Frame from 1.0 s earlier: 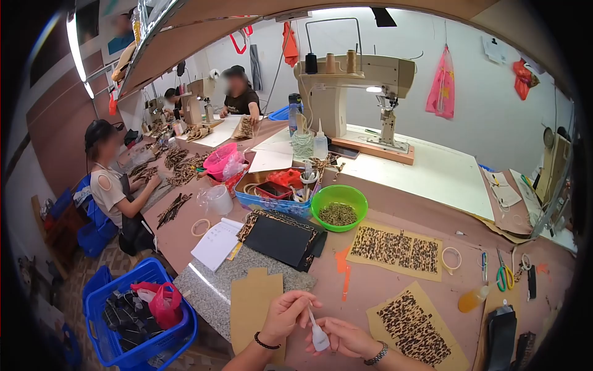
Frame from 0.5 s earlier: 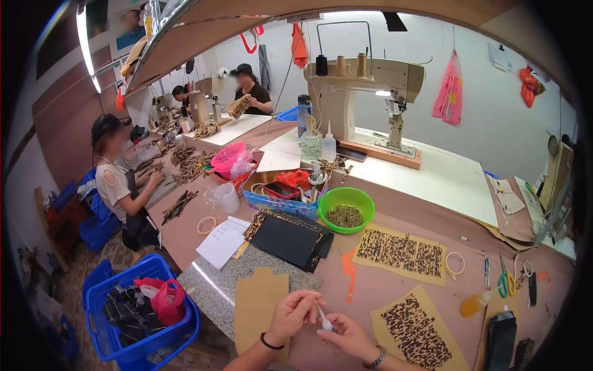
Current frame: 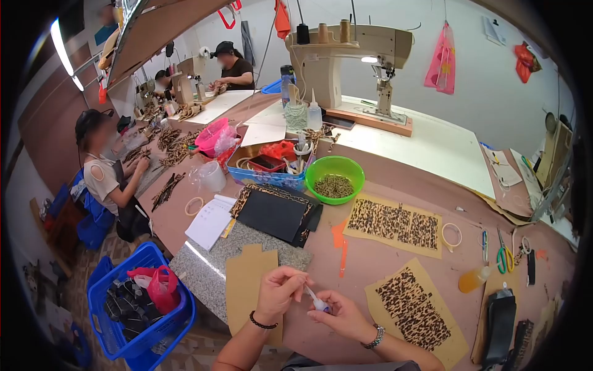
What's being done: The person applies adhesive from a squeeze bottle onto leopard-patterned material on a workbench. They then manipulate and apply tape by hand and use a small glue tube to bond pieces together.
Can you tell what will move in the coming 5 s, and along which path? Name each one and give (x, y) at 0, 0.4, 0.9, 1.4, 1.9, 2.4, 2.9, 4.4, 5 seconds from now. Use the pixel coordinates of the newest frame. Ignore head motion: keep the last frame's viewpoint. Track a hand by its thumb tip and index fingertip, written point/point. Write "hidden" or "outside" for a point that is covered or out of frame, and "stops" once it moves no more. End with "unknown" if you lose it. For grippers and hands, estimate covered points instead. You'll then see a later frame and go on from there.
small white glue bottle with long nozzle: (320, 303) (327, 294) (329, 292) (322, 292) (332, 299) (334, 327) (333, 296) (286, 183) (301, 140)
left hand: (298, 277)/(304, 275) (300, 266)/(312, 260) (304, 266)/(316, 261) (303, 271)/(311, 272) (327, 287)/(329, 283) (333, 314)/(336, 317) (328, 281)/(338, 287) (280, 171)/(284, 166) (298, 133)/(297, 132)
right hand: (311, 314)/(311, 299) (316, 305)/(320, 291) (317, 300)/(323, 286) (312, 300)/(316, 289) (318, 303)/(326, 287) (318, 334)/(320, 320) (323, 305)/(326, 297) (318, 297)/(323, 289) (320, 293)/(322, 288)

